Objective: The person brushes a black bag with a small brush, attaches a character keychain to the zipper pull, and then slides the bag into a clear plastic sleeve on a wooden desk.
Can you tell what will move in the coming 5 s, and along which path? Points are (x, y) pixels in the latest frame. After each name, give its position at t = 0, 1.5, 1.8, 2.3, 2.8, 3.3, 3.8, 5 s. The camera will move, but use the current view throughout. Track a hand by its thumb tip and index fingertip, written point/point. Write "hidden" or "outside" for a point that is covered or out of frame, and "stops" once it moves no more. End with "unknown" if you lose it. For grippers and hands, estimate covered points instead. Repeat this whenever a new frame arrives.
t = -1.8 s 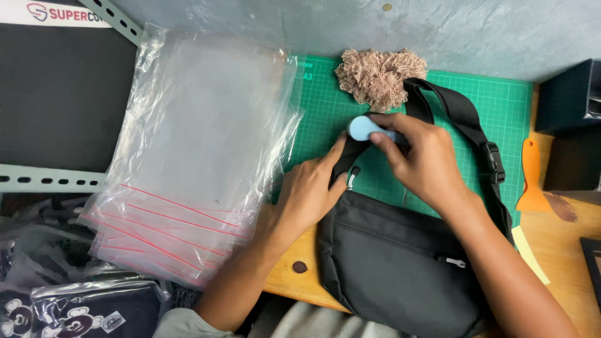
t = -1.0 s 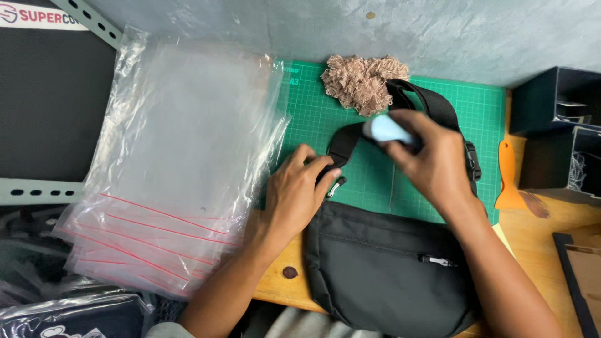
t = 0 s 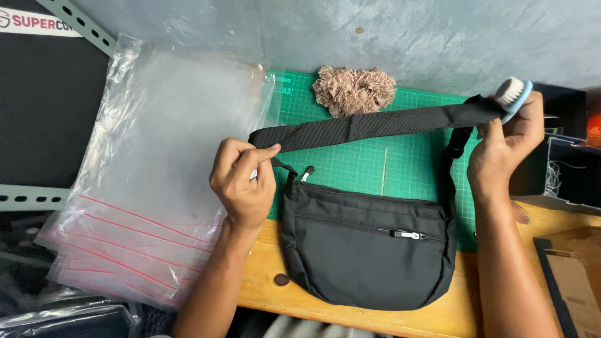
black shoulder bag: (368, 246) (360, 241) (419, 230) (368, 237) (355, 250) (356, 257) (339, 243) (340, 242)
small light blue brush: (512, 103) (491, 204) stops
left hand: (254, 142)/(278, 149) (293, 173)/(312, 160) (266, 229)/(291, 187) (303, 184)/(295, 155) (308, 172)/(298, 165) (312, 177)/(306, 155) (244, 153)/(240, 143) (272, 165)/(278, 121)
right hand: (489, 110)/(497, 101) (296, 244)/(339, 156) (459, 239)/(483, 140) (452, 236)/(467, 208) (447, 213)/(456, 208) (401, 151)/(402, 135) (477, 132)/(476, 123) (439, 144)/(450, 95)

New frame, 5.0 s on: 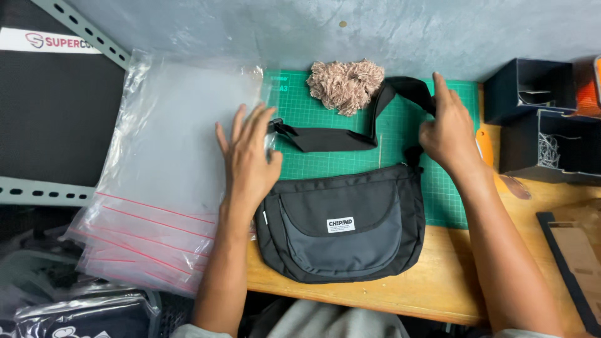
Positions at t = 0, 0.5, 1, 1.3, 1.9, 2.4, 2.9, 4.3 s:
left hand: (272, 153)/(273, 111) (258, 136)/(250, 136) (249, 124)/(255, 127) (223, 121)/(234, 119) (248, 111)/(260, 106) (273, 122)/(275, 116) (285, 139)/(279, 137) (308, 135)/(299, 139)
right hand: (430, 125)/(437, 78) (426, 103)/(424, 107) (381, 167)/(362, 160) (393, 153)/(362, 132) (348, 188)/(328, 188) (343, 190)/(323, 190) (414, 150)/(389, 148) (348, 160)/(361, 154)

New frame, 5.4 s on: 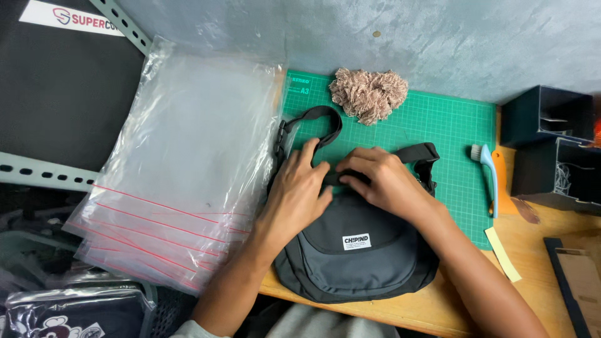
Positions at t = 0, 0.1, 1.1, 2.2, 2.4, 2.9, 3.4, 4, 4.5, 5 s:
left hand: (331, 189)/(327, 172) (326, 189)/(325, 177) (305, 169)/(306, 163) (307, 165)/(307, 162) (308, 165)/(308, 162) (312, 168)/(312, 161) (325, 173)/(333, 153) (317, 175)/(315, 168) (308, 167)/(318, 153) (309, 170)/(323, 154)
right hand: (345, 174)/(341, 170) (346, 170)/(337, 164) (381, 176)/(386, 156) (404, 190)/(391, 152) (400, 189)/(393, 158) (402, 167)/(400, 157) (377, 191)/(382, 127) (376, 173)/(389, 164) (386, 173)/(383, 154) (387, 180)/(384, 155)

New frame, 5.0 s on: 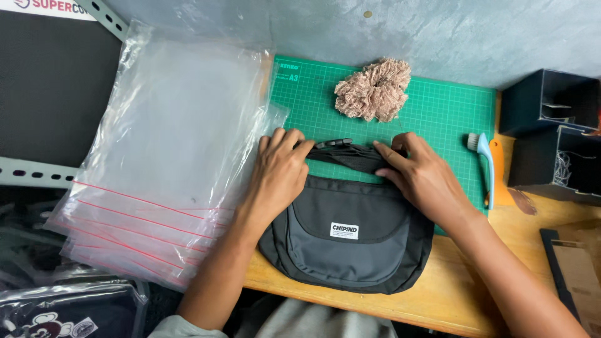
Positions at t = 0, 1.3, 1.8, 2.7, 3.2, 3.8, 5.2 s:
black shoulder bag: (345, 232) (346, 233) (345, 234) (361, 236) (377, 243) (364, 253) (353, 222)
left hand: (298, 163)/(312, 145) (337, 166)/(337, 152) (351, 168)/(335, 164) (344, 182)/(341, 187) (359, 204)/(367, 198) (359, 197)/(362, 192) (341, 174)/(325, 161)
right hand: (380, 172)/(376, 146) (389, 164)/(386, 152) (394, 163)/(385, 155) (386, 165)/(389, 151) (389, 203)/(396, 204) (385, 228)/(364, 224) (381, 189)/(384, 182)

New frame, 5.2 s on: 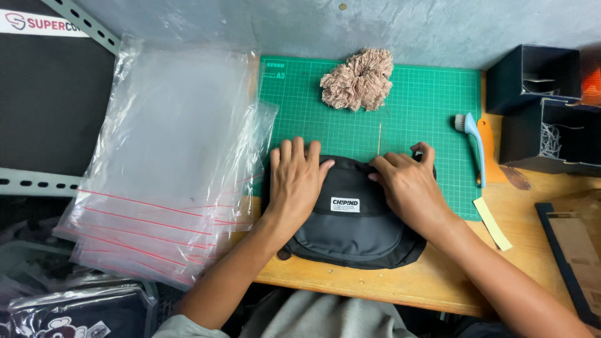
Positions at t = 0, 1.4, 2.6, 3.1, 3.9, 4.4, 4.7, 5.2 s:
thin white tag string: hidden hidden hidden (489, 137) (441, 159) (442, 161) (444, 163) (453, 166)
left hand: (331, 164)/(315, 153) (376, 197)/(409, 165) (413, 169)/(419, 160) (420, 169)/(421, 160) (417, 155)/(425, 161) (423, 153)/(426, 164) (426, 157)/(431, 164) (419, 162)/(431, 166)
right hand: (372, 177)/(375, 170) (423, 165)/(418, 149) (555, 137)/(547, 133) (508, 133)/(498, 133) (436, 173)/(444, 158) (431, 171)/(443, 158) (433, 172)/(444, 159) (441, 172)/(436, 148)

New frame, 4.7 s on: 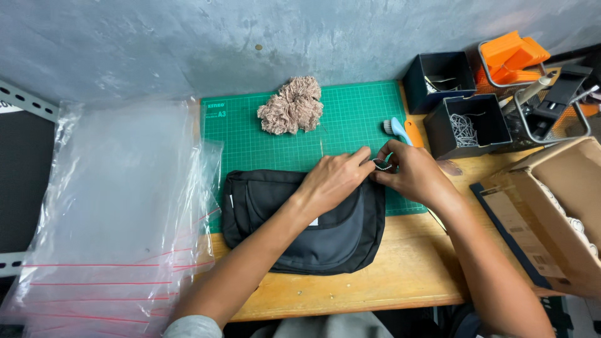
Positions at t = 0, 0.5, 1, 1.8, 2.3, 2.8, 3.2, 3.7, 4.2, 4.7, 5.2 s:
thin white tag string: (382, 167) (386, 168) (372, 163) (375, 158) (376, 151) (375, 151) (374, 150) (371, 166) stops
right hand: (374, 177)/(382, 163) (378, 176)/(370, 155) (379, 162)/(378, 168) (383, 156)/(379, 163) (391, 149)/(388, 145) (373, 154)/(373, 151) (386, 146)/(378, 144) (375, 167)/(375, 166) (376, 164)/(377, 164) (376, 170)/(377, 168) (381, 162)/(376, 163)

